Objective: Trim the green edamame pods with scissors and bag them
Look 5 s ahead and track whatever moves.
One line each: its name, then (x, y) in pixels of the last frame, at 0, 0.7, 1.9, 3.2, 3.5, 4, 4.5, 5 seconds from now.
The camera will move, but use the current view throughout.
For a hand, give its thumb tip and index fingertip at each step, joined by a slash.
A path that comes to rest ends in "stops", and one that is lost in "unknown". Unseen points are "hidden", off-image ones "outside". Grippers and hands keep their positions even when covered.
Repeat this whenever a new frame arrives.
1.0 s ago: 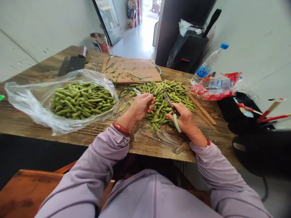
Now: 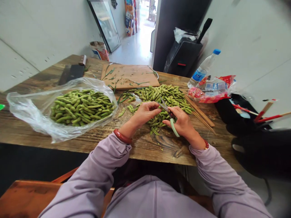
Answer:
left hand: (163, 111)/(162, 111) (166, 112)/(167, 113) (162, 110)/(159, 111) (160, 106)/(158, 106) (158, 105)/(156, 107) (150, 101)/(149, 103) (151, 114)/(153, 114) (149, 115)/(151, 115)

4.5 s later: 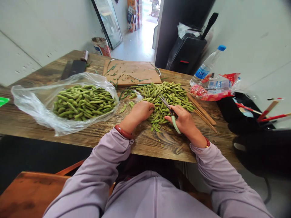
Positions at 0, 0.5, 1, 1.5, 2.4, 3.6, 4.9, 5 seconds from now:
left hand: (152, 111)/(154, 111) (150, 111)/(152, 112) (150, 110)/(152, 112) (158, 102)/(155, 101) (152, 97)/(151, 100) (159, 106)/(158, 107) (159, 118)/(158, 116) (157, 117)/(157, 114)

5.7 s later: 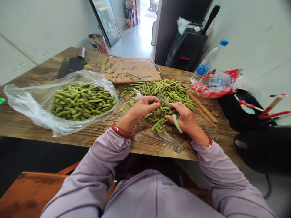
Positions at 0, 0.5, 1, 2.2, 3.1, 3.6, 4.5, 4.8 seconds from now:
small handful of green edamame pods: hidden hidden hidden hidden hidden (153, 104) (160, 110) (160, 108)
left hand: (163, 105)/(162, 107) (164, 109)/(165, 108) (163, 107)/(163, 107) (164, 107)/(162, 107) (159, 118)/(160, 119) (158, 100)/(155, 99) (165, 110)/(166, 111) (164, 109)/(162, 112)

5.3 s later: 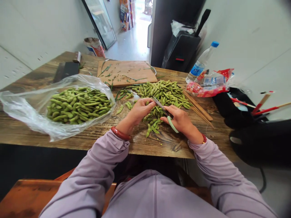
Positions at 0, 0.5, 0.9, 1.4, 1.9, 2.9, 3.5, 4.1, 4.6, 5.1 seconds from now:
scissors with pale green handles: (166, 113) (170, 108) (169, 108) (169, 108) (169, 109) stops
small handful of green edamame pods: (151, 103) (136, 101) (123, 100) (104, 97) hidden hidden hidden hidden hidden hidden
small handful of green edamame pods: hidden hidden hidden hidden hidden (148, 102) (145, 105) (142, 106) (140, 106) hidden
left hand: (159, 104)/(156, 108) (150, 108)/(147, 112) (149, 133)/(147, 133) (110, 101)/(109, 101) (124, 113)/(124, 112) (154, 103)/(153, 100) (149, 97)/(150, 101) (152, 109)/(152, 109) (147, 98)/(146, 99) (146, 115)/(140, 114)
right hand: (161, 118)/(161, 109) (164, 113)/(166, 104) (165, 114)/(166, 105) (165, 114)/(166, 106) (164, 115)/(166, 107) (164, 112)/(166, 104) (165, 114)/(167, 104) (165, 114)/(165, 105) stops

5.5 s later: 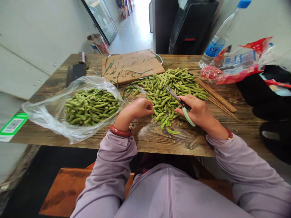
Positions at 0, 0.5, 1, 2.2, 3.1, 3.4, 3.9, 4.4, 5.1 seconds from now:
scissors with pale green handles: (181, 103) (180, 104) (180, 105) (180, 105) (179, 105) (177, 107) (177, 108) stops
small handful of green edamame pods: hidden hidden hidden hidden (159, 97) (160, 101) (163, 104) (162, 104) hidden
left hand: (152, 113)/(150, 114) (155, 107)/(152, 108) (156, 106)/(155, 107) (155, 100)/(157, 101) (164, 100)/(161, 99) (168, 102)/(166, 101) (172, 104)/(171, 103) (172, 106)/(171, 106) (168, 106)/(166, 105)
right hand: (175, 110)/(174, 99) (174, 111)/(173, 101) (175, 111)/(173, 101) (174, 111)/(173, 101) (174, 111)/(173, 100) (171, 115)/(169, 102) (169, 118)/(169, 101) (170, 116)/(169, 105) (172, 116)/(170, 106)

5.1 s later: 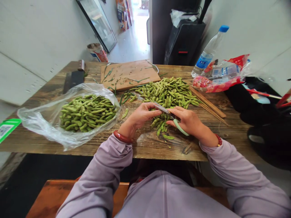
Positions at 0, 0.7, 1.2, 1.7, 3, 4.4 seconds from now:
scissors with pale green handles: (172, 116) (173, 112) (173, 114) (173, 113) (174, 110) (172, 113)
left hand: (164, 112)/(161, 111) (164, 109)/(158, 108) (163, 107)/(158, 108) (166, 109)/(162, 112) (144, 107)/(142, 109) (166, 110)/(165, 110)

